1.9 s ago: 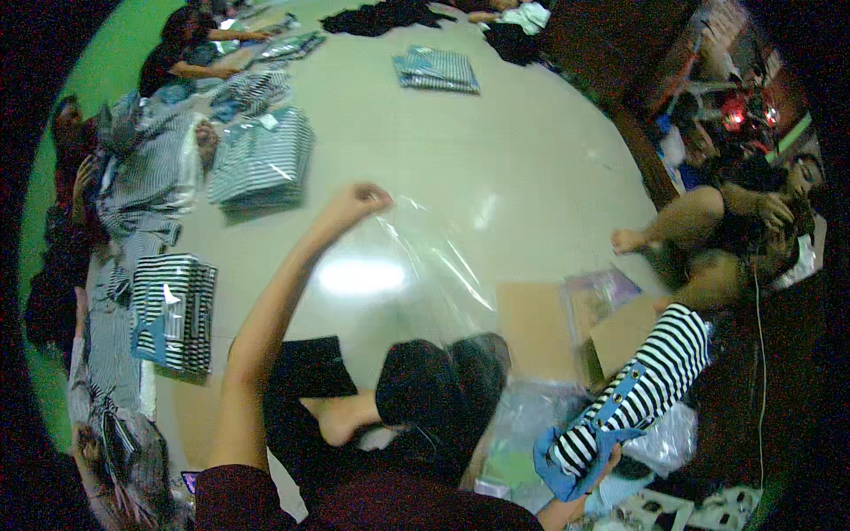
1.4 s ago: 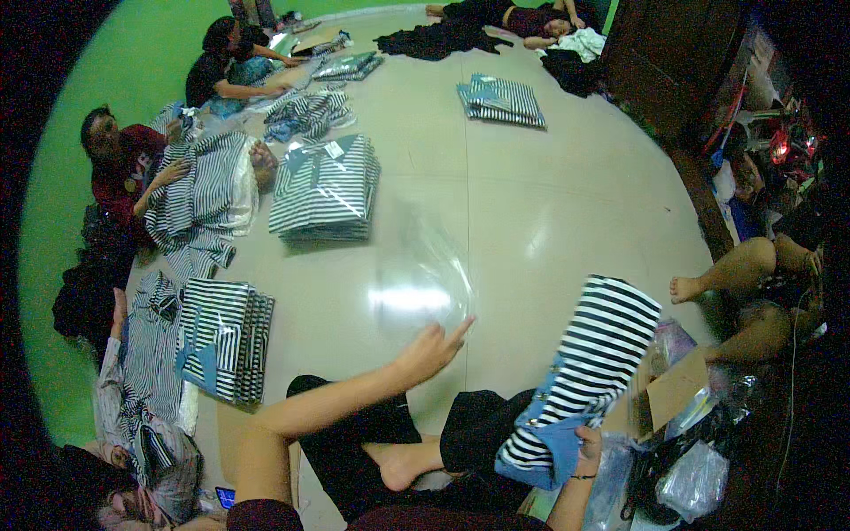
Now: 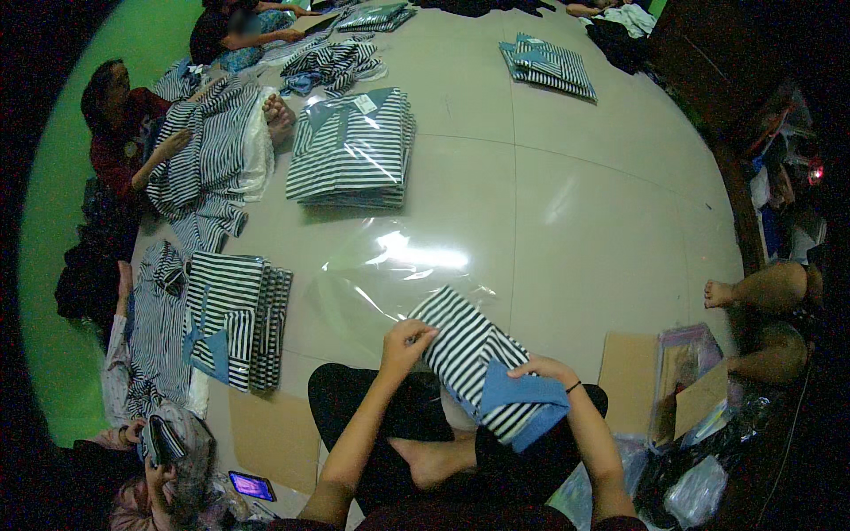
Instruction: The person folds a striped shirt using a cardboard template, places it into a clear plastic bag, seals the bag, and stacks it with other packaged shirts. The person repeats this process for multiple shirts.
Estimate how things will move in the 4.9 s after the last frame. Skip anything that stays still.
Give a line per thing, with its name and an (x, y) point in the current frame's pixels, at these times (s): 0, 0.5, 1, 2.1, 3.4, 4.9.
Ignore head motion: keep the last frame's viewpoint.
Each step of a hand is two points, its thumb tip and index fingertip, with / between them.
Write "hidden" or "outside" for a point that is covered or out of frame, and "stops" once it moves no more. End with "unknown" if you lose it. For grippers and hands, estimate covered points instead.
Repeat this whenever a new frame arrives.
folded striped shirt with blue collar: (483, 366) (455, 374) (486, 317) (516, 304) (489, 323) (472, 299)
clear plastic bag: (398, 283) (433, 337) (482, 290) (501, 292) (486, 311) (473, 287)
left hand: (434, 333)/(432, 330) (485, 415)/(485, 400) (455, 347)/(463, 343) (465, 332)/(465, 336) (451, 333)/(431, 333) (406, 342)/(409, 345)
right hand: (506, 378)/(496, 362) (491, 404)/(482, 390) (498, 355)/(502, 333) (503, 332)/(526, 297) (505, 319)/(521, 290) (530, 362)/(531, 366)

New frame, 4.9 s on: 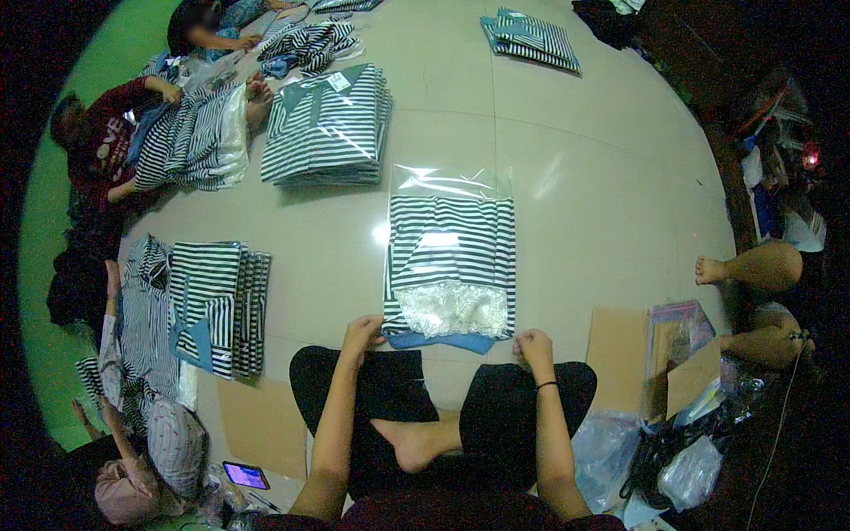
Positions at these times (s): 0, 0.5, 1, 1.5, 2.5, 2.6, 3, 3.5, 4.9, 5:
folded striped shirt with blue collar: (450, 271) (448, 271) (446, 270) (460, 246) (447, 254) (448, 252) (445, 264) (448, 268) (447, 261) (448, 260)
left hand: (381, 318)/(385, 321) (380, 311)/(379, 313) (380, 322)/(382, 325) (355, 239)/(359, 246) (385, 318)/(371, 309) (404, 300)/(385, 279) (413, 271)/(401, 250) (421, 230)/(406, 204) (442, 367)/(438, 342) (432, 363)/(424, 336)
right hand: (514, 338)/(516, 342) (497, 338)/(506, 338) (512, 329)/(512, 324) (550, 270)/(542, 263) (513, 322)/(532, 306) (498, 301)/(523, 279) (477, 259)/(497, 230) (479, 215)/(493, 192) (458, 339)/(449, 315) (463, 350)/(457, 327)

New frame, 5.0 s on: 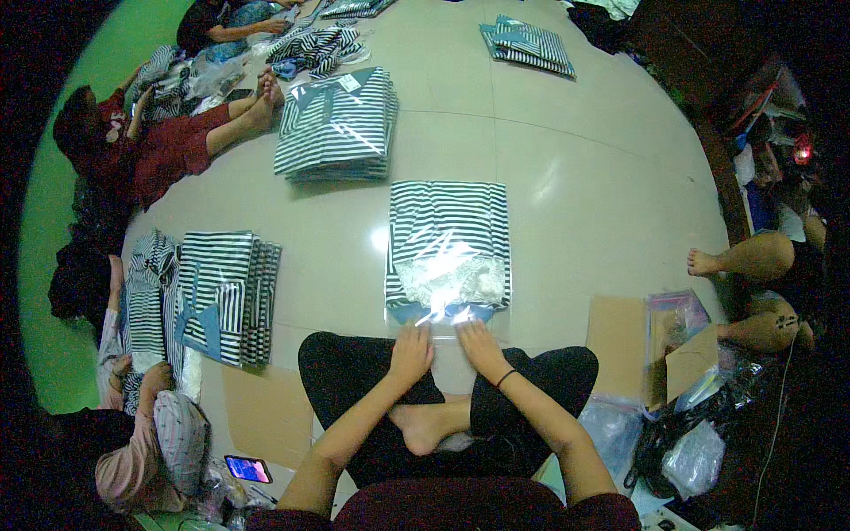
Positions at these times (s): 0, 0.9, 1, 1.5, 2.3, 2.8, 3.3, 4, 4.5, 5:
folded striped shirt with blue collar: (449, 250) (451, 239) (452, 237) (449, 236) (450, 240) (451, 235) (448, 240) (452, 233) (451, 277) (443, 281)
clear plastic bag: (449, 255) (452, 245) (452, 242) (449, 243) (449, 246) (450, 238) (448, 240) (452, 233) (451, 277) (443, 281)
left hand: (436, 348)/(428, 322) (405, 300)/(395, 308) (400, 299)/(396, 309) (394, 314)/(397, 318) (386, 318)/(384, 318) (385, 317)/(390, 311) (388, 283)/(382, 288) (407, 303)/(406, 286) (387, 213)/(362, 196) (438, 281)/(435, 255)
right hand: (465, 336)/(459, 313) (481, 296)/(498, 267) (474, 295)/(484, 270) (401, 323)/(400, 319) (615, 333)/(619, 334) (517, 310)/(513, 303) (513, 282)/(517, 283) (494, 297)/(493, 276) (493, 211)/(496, 195) (453, 285)/(461, 255)

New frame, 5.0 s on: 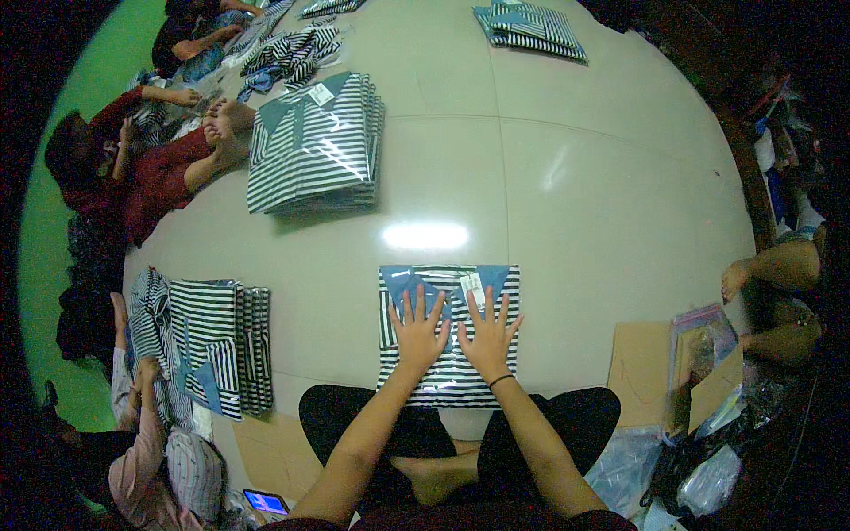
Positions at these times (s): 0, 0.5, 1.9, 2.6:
folded striped shirt with blue collar: (449, 335) (452, 339) (284, 143) (207, 183)
clear plastic bag: (449, 335) (452, 339) (284, 143) (207, 183)
left hand: (446, 322)/(442, 293) (414, 329)/(386, 307) (348, 404)/(332, 388) (344, 396)/(330, 382)
right hand: (463, 326)/(471, 293) (456, 360)/(463, 330) (323, 174)/(289, 172) (342, 251)/(296, 224)

